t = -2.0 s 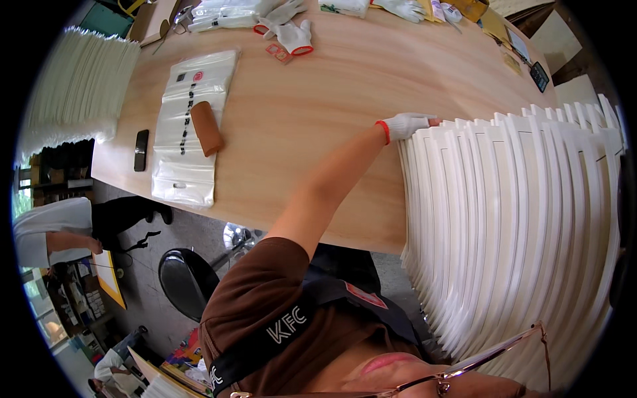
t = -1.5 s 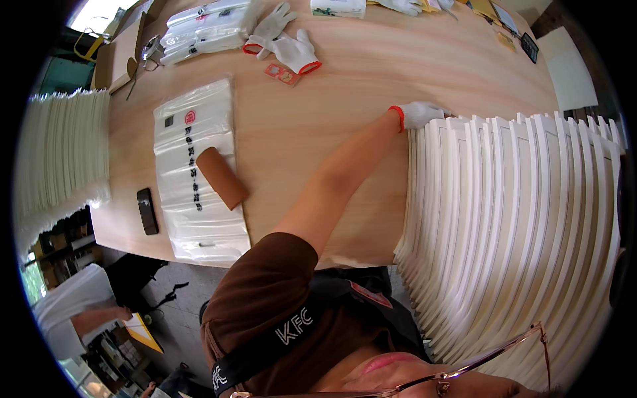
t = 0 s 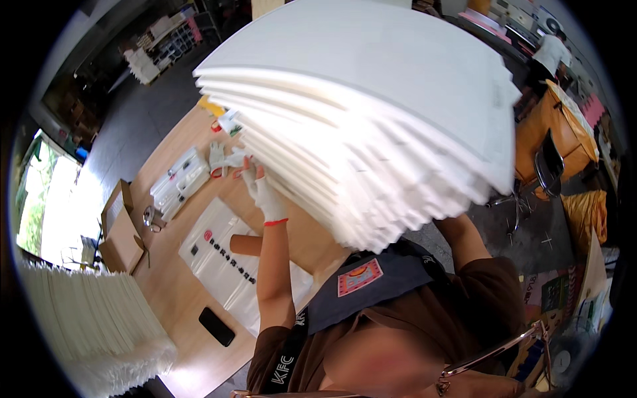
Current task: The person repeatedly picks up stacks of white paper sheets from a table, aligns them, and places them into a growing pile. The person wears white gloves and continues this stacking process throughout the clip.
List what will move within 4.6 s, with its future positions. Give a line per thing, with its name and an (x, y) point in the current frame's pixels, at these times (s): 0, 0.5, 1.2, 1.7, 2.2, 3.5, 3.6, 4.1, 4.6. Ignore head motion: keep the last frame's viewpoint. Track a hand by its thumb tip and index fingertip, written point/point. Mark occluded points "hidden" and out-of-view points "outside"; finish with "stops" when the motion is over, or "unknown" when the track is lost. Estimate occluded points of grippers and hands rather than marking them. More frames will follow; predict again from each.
left hand: (263, 167)/(248, 156) (266, 261)/(260, 250) (449, 200)/(450, 200) (467, 125)/(468, 126) (476, 68)/(476, 66) (460, 60)/(453, 55) stops
right hand: (415, 161)/(407, 157) (433, 202)/(428, 202) (472, 193)/(465, 197) (488, 161)/(483, 164) (478, 70)/(472, 72) (462, 45)/(456, 51) stops

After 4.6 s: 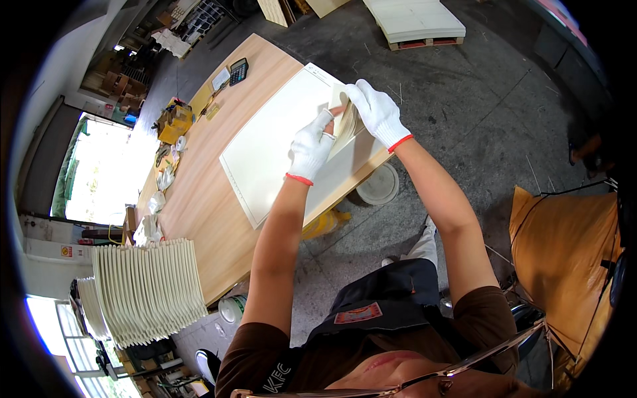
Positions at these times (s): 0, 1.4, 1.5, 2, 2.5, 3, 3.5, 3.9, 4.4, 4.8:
left hand: (333, 124)/(336, 112) (341, 135)/(348, 111) (341, 134)/(347, 110) (342, 119)/(340, 104) (347, 127)/(343, 111) (347, 128)/(345, 110) (343, 124)/(345, 110) (343, 124)/(345, 110) (350, 130)/(348, 111) (347, 130)/(349, 110)
right hand: (350, 89)/(356, 95) (366, 101)/(382, 103) (360, 116)/(381, 113) (348, 99)/(353, 95) (354, 90)/(354, 94) (354, 91)/(359, 96) (354, 91)/(357, 94) (352, 92)/(358, 96) (354, 91)/(359, 97) (372, 90)/(374, 97)

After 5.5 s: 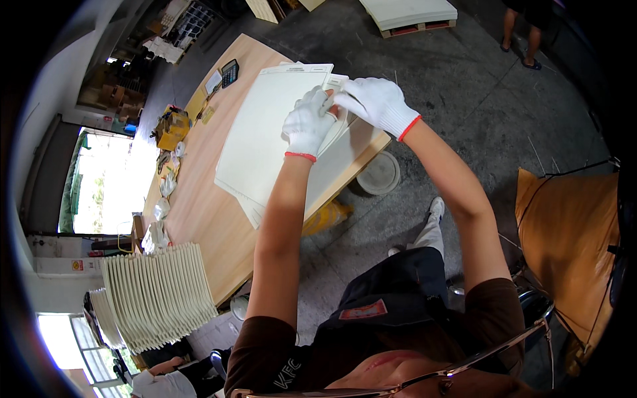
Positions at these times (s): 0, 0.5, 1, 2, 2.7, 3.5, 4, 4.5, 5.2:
left hand: (334, 108)/(330, 94) (338, 119)/(335, 104) (337, 120)/(337, 103) (332, 119)/(339, 105) (337, 122)/(340, 101) (340, 120)/(337, 105) (341, 121)/(340, 107) stops
right hand: (340, 100)/(348, 91) (343, 88)/(344, 85) (343, 89)/(349, 90) (344, 87)/(352, 95) (354, 109)/(367, 104) (344, 89)/(348, 91) (344, 91)/(351, 94) stops

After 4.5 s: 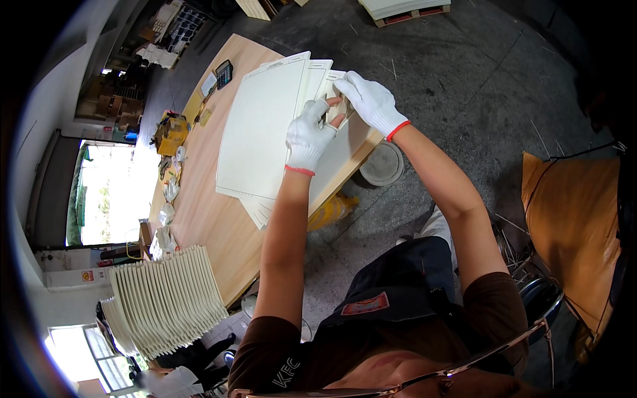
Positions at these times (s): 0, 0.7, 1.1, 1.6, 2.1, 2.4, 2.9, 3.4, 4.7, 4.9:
batch of white printed sheets: (269, 132) (269, 131) (265, 136) (264, 148) (268, 180) (269, 181) (273, 199) (230, 231) (238, 239) (239, 238)
left hand: (337, 114)/(337, 101) (338, 116)/(339, 99) (331, 117)/(331, 98) (312, 193)/(320, 169) (287, 221)/(293, 211) (274, 230)/(284, 219) (261, 236)/(269, 231) (231, 258)/(235, 250) (268, 281)/(264, 272) (269, 282)/(267, 276)
right hand: (339, 83)/(346, 85) (339, 83)/(349, 88) (347, 75)/(346, 82) (332, 131)/(331, 131) (361, 187)/(351, 195) (348, 132)/(336, 151) (337, 198)/(334, 192) (250, 256)/(257, 244) (284, 212)/(288, 193) (285, 209)/(290, 192)

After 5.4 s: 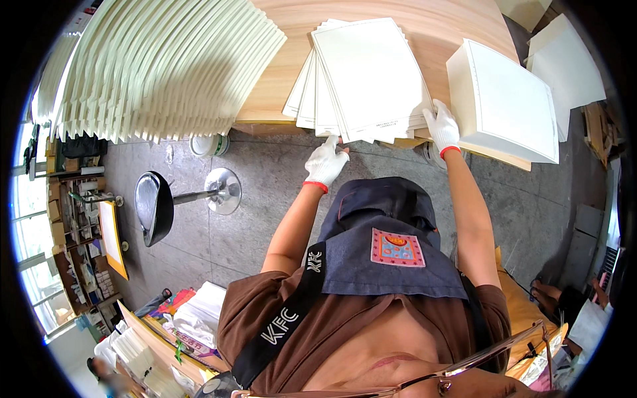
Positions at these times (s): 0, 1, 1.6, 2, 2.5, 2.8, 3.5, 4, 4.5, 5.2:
batch of white printed sheets: (514, 99) (514, 99) (514, 99) (468, 80) (474, 88) (476, 87) (467, 73) stops
left hand: (348, 151)/(339, 144) (344, 147)/(332, 147) (499, 137)/(508, 133) (524, 130)/(527, 123) (453, 135)/(459, 104) (446, 114)/(459, 104) (532, 125)/(534, 124) (530, 126)/(534, 124) (537, 136)/(541, 126) (537, 134)/(539, 126)
right hand: (425, 110)/(436, 101) (432, 123)/(432, 115) (554, 158)/(551, 151) (541, 149)/(543, 158) (544, 157)/(546, 157) (545, 160)/(549, 160) (545, 145)/(543, 151) (559, 133)/(548, 134) stops

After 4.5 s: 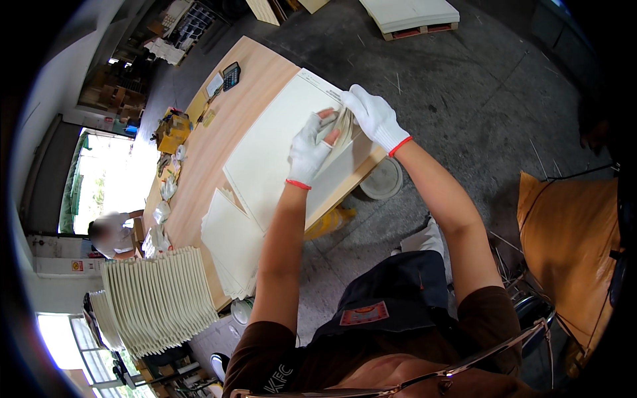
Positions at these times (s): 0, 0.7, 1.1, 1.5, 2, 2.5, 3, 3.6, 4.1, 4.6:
left hand: (336, 132)/(333, 113) (335, 129)/(334, 114) (333, 130)/(336, 117) (340, 135)/(338, 119) (343, 140)/(349, 115) (340, 120)/(336, 101) (345, 133)/(340, 115) stops
right hand: (345, 96)/(351, 103) (345, 95)/(354, 101) (343, 96)/(354, 102) (344, 95)/(353, 102) (367, 91)/(380, 98) (352, 117)/(366, 106) (347, 95)/(352, 100) stops

